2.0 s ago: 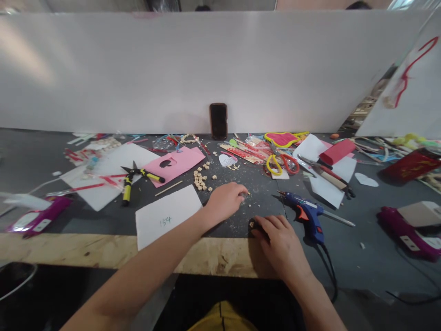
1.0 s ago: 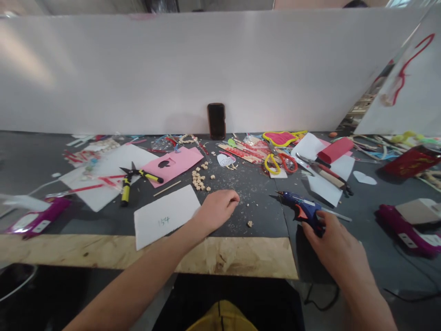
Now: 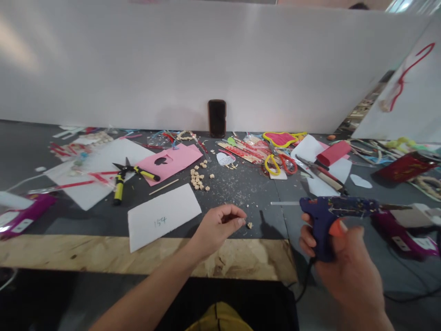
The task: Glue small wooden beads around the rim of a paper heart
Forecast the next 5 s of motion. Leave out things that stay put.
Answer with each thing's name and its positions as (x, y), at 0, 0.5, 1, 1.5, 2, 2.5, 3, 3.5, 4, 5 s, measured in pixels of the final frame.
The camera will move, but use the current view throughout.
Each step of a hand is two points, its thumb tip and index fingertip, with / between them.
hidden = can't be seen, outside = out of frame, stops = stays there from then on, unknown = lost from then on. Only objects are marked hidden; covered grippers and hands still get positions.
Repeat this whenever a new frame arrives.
blue hot glue gun: (329, 213) (331, 223) (301, 224) (289, 237) (286, 237) (287, 237) (295, 230) (296, 206) stops
glued wooden bead cluster: (249, 225) (249, 225) (249, 225) (249, 225) (249, 225) (249, 225) (249, 225) (249, 225) (247, 226) (247, 236)
small wooden bead: (245, 221) (247, 223) (242, 221) (237, 214) (239, 216) (239, 216) (237, 215) (235, 221) (236, 227) (245, 236)
left hand: (245, 220)/(246, 219) (248, 225)/(249, 220) (246, 220)/(244, 217) (241, 217)/(237, 209) (241, 218)/(238, 214) (242, 218)/(239, 214) (240, 216)/(237, 215) (238, 221)/(234, 220) (238, 227)/(234, 226) (238, 236)/(245, 239)
right hand: (339, 221)/(308, 215) (326, 225)/(326, 215) (298, 235)/(294, 222) (287, 248)/(290, 229) (285, 247)/(282, 236) (286, 247)/(282, 238) (298, 236)/(293, 228) (305, 214)/(313, 228) (255, 224)/(245, 225) (251, 238)/(249, 238)

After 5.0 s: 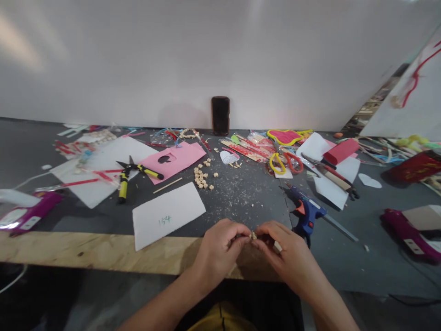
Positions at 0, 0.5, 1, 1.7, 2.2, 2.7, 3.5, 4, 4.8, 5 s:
blue hot glue gun: (307, 209) (307, 209) (307, 209) (307, 209) (307, 209) (307, 209) (313, 204) (316, 223) (296, 242) (295, 242)
glued wooden bead cluster: (254, 236) (256, 241) (259, 243) (259, 245) (262, 223) stops
left hand: (244, 237)/(252, 239) (245, 239)/(255, 244) (249, 241)/(254, 243) (250, 244)/(255, 249) (236, 223)/(242, 220) (255, 205)/(252, 206) (247, 220)/(249, 220) (247, 221)/(246, 218) (245, 217)/(242, 216) (245, 217)/(242, 215)
right hand: (257, 239)/(255, 239) (259, 243)/(256, 244) (262, 246)/(258, 248) (262, 248)/(258, 247) (265, 225)/(263, 222) (296, 231)/(295, 225) (312, 216)/(314, 219) (303, 238)/(298, 226) (293, 260)/(281, 263) (292, 259)/(282, 262)

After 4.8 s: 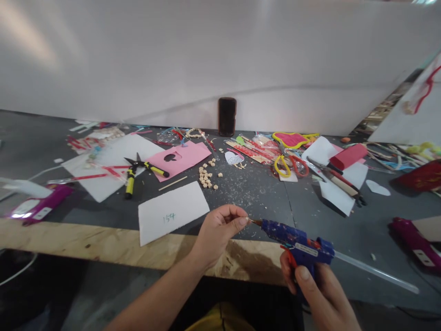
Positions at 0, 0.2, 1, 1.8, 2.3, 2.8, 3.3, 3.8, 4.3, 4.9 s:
blue hot glue gun: (302, 246) (301, 245) (322, 207) (316, 214) stops
glued wooden bead cluster: (266, 225) (266, 225) (266, 225) (265, 223) (261, 239) (262, 244) (264, 248) (263, 250) (264, 255) (261, 251)
small wooden bead: (247, 219) (248, 219) (249, 222) (252, 232) (257, 238) hidden hidden hidden hidden hidden
left hand: (249, 218)/(246, 217) (250, 218)/(246, 216) (249, 220)/(247, 218) (253, 231)/(251, 231) (253, 237)/(255, 236) (254, 242)/(256, 238) (262, 245)/(260, 253) (265, 249)/(265, 260) (265, 250)/(262, 262) (261, 244)/(262, 260)
right hand: (297, 264)/(285, 266) (296, 263)/(286, 266) (326, 213)/(319, 227) (269, 226)/(261, 221) (264, 243)/(257, 235) (267, 247)/(258, 240) (265, 253)/(257, 243) (263, 256)/(258, 242) (263, 257)/(256, 247) (264, 255)/(258, 247)

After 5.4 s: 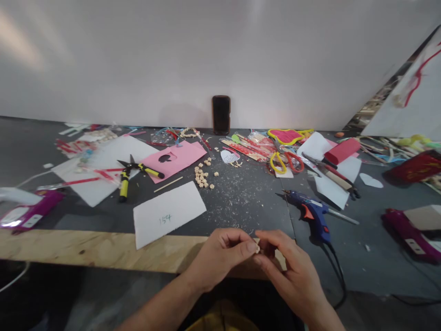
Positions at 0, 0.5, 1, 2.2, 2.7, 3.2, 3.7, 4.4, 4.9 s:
left hand: (259, 243)/(258, 255) (257, 242)/(261, 252) (258, 248)/(258, 253) (256, 242)/(252, 248) (255, 243)/(253, 248) (255, 240)/(254, 245) (257, 243)/(254, 250) (256, 247)/(251, 252) (257, 243)/(256, 248)
right hand: (258, 252)/(254, 240) (262, 250)/(258, 245) (267, 249)/(254, 230) (255, 248)/(249, 237) (257, 247)/(248, 237) (258, 248)/(254, 242) (258, 249)/(252, 244) (258, 251)/(253, 248) (259, 248)/(257, 241)

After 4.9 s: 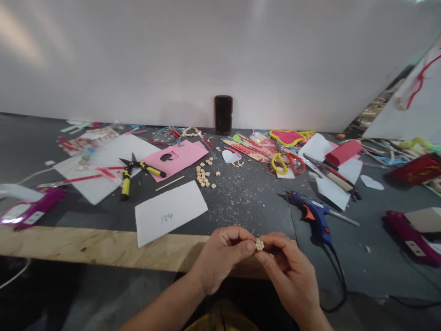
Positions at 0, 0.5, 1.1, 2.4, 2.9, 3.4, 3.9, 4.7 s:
glued wooden bead cluster: (259, 245) (259, 247) (257, 248) (255, 216) (253, 193) (252, 197) (244, 201) (216, 181)
left hand: (259, 243)/(258, 247) (259, 243)/(258, 254) (261, 251)/(257, 256) (256, 219)/(256, 224) (253, 190)/(254, 202) (252, 193)/(252, 206) (241, 197)/(242, 208) (198, 210)/(206, 200)
right hand: (261, 248)/(259, 240) (263, 250)/(254, 242) (262, 249)/(250, 243) (260, 221)/(251, 212) (257, 198)/(249, 189) (258, 199)/(248, 192) (250, 200)/(245, 199) (219, 183)/(214, 182)

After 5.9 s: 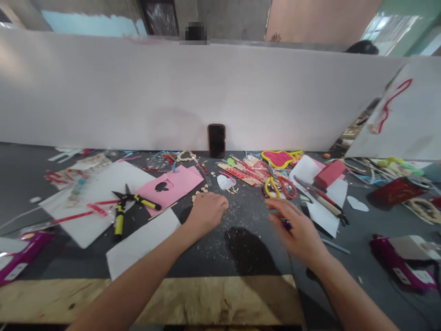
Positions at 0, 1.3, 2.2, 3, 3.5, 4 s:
left hand: (226, 205)/(224, 211) (212, 214)/(221, 209) (210, 212)/(212, 213) (204, 214)/(209, 213) (193, 237)/(202, 234) (190, 228)/(196, 222)
right hand: (268, 219)/(260, 207) (217, 263)/(212, 234) (215, 249)/(210, 226) (236, 281)/(224, 246) (234, 246)/(228, 222) (215, 242)/(211, 221)

